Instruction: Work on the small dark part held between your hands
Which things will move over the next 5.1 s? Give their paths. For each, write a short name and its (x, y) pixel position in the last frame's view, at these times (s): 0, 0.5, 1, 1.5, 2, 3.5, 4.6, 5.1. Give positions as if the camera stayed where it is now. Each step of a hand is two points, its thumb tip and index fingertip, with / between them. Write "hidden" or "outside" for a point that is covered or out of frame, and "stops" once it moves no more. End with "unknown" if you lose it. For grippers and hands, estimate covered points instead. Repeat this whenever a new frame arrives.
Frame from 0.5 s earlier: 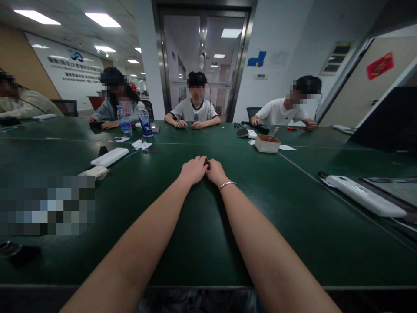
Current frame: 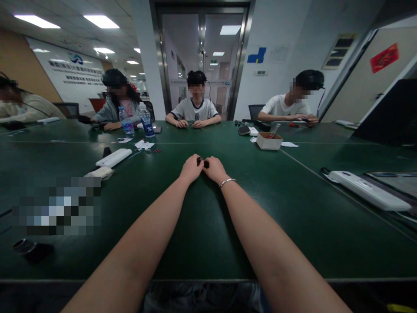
right hand: (203, 166)/(203, 165) (202, 163)/(203, 159) (207, 161)/(208, 157) (207, 162)/(208, 158) (207, 162)/(208, 158) (206, 163)/(208, 159) (207, 157)/(209, 162) (207, 158)/(208, 161)

